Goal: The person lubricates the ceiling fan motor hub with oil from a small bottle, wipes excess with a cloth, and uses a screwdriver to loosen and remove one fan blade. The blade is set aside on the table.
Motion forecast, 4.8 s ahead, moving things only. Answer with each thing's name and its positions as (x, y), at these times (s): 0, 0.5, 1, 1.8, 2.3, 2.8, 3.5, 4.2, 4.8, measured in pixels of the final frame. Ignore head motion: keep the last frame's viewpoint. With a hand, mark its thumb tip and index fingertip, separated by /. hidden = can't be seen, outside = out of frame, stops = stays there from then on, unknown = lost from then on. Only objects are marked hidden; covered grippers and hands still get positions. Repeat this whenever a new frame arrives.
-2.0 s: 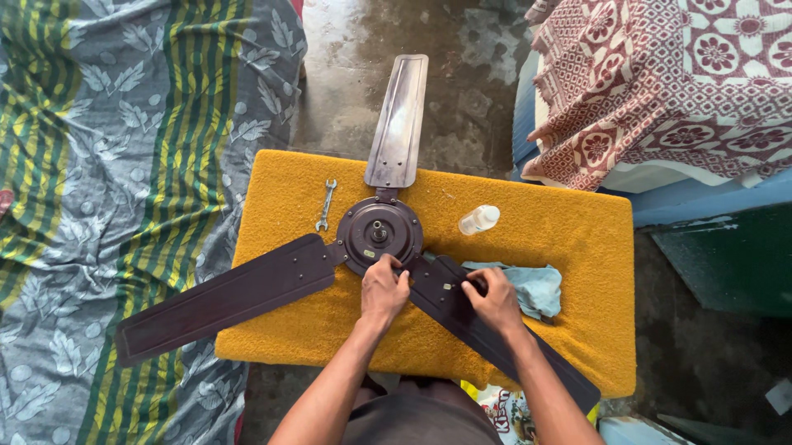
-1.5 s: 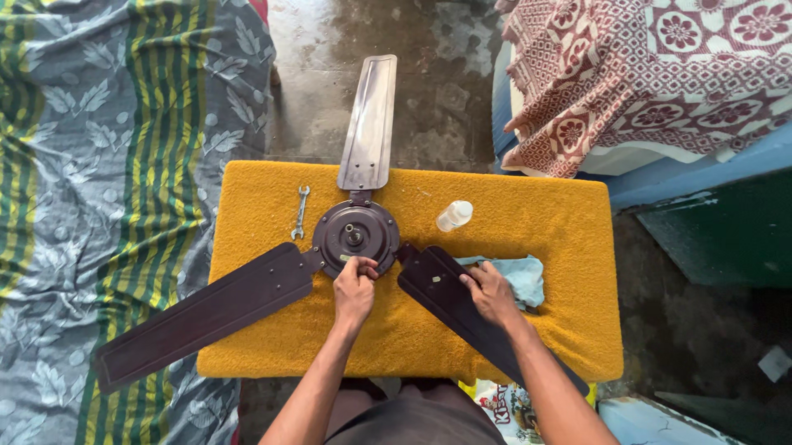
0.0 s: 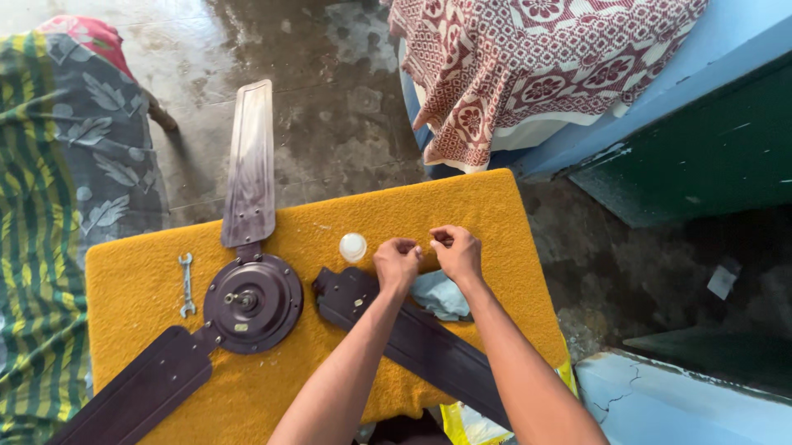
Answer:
dark fan blade with small sticker: (427, 346) (427, 346) (431, 339) (441, 349) (503, 301) (506, 295) stops
ceiling fan motor with attached blades: (252, 303) (252, 303) (252, 303) (252, 303) (252, 303) (252, 303) (252, 303) (254, 312) (241, 352)
dark glossy fan blade: (251, 167) (251, 167) (251, 167) (251, 167) (251, 167) (251, 167) (251, 167) (251, 167) (264, 201)
left hand: (417, 246)/(413, 244) (416, 236)/(407, 227) (408, 288)/(405, 280) (419, 355)/(408, 363) (475, 295)/(464, 275) (409, 319)/(400, 308) (267, 331)/(255, 347) (251, 273)/(249, 309) (250, 327)/(241, 357)
right hand: (432, 241)/(434, 232) (420, 228)/(422, 218) (410, 346)/(419, 291) (423, 386)/(448, 314) (473, 286)/(522, 249) (476, 283)/(518, 247) (317, 300)/(327, 279) (299, 283)/(302, 269) (291, 327)/(296, 307)

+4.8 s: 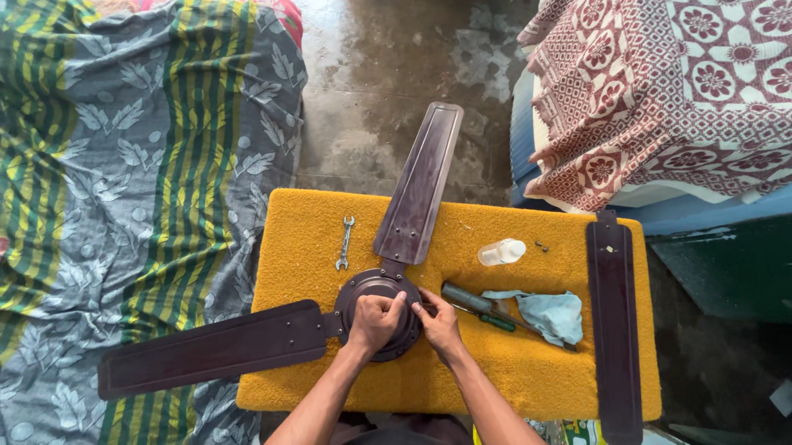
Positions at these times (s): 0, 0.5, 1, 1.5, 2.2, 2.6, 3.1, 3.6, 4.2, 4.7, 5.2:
green-handled screwdriver: (486, 318) (486, 318) (486, 318) (497, 324) (455, 296) (419, 285) (411, 277) (408, 276) (410, 276) (398, 275) (397, 274)
left hand: (402, 293)/(386, 318) (371, 260)/(365, 254) (384, 275)/(377, 264) (386, 274)/(387, 267) (384, 278)/(374, 261) (389, 277)/(379, 265) stops
right hand: (412, 305)/(415, 288) (408, 283)/(411, 281) (418, 254)/(409, 266) (484, 332)/(480, 316) (452, 305)/(453, 296) (417, 294)/(422, 280) (406, 280)/(411, 267) (400, 280)/(404, 267) (403, 280)/(405, 270) (387, 275)/(405, 271) (400, 270)/(404, 267)

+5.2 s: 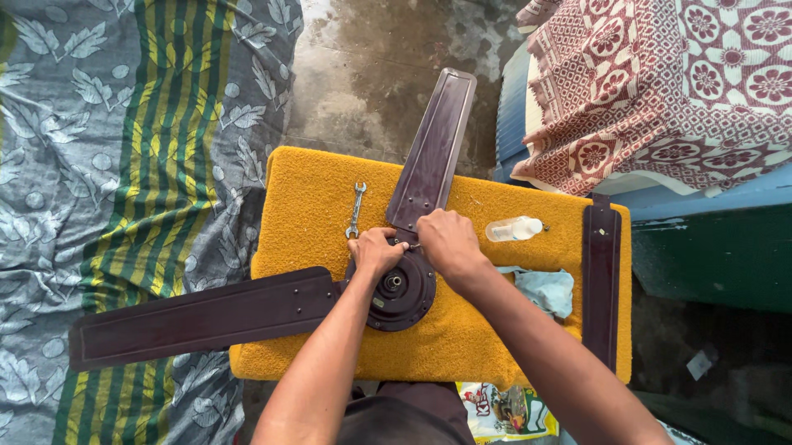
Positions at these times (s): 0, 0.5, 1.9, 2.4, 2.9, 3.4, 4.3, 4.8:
green-handled screwdriver: (422, 244) (421, 242) (406, 230) (406, 225) (413, 230) (452, 236) hidden hidden
right hand: (430, 240)/(434, 237) (421, 246)/(436, 231) (392, 221)/(418, 226) (404, 238)/(399, 220) (417, 239)/(408, 226) (460, 240)/(467, 231) (422, 227)/(424, 221) (420, 226)/(422, 220)

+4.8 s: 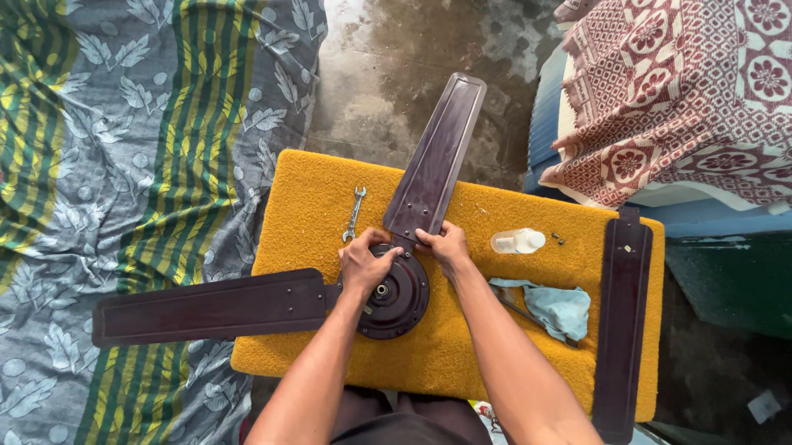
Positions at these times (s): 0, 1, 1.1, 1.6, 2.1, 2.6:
dark glossy fan blade: (436, 159) (441, 143) (439, 150) stops

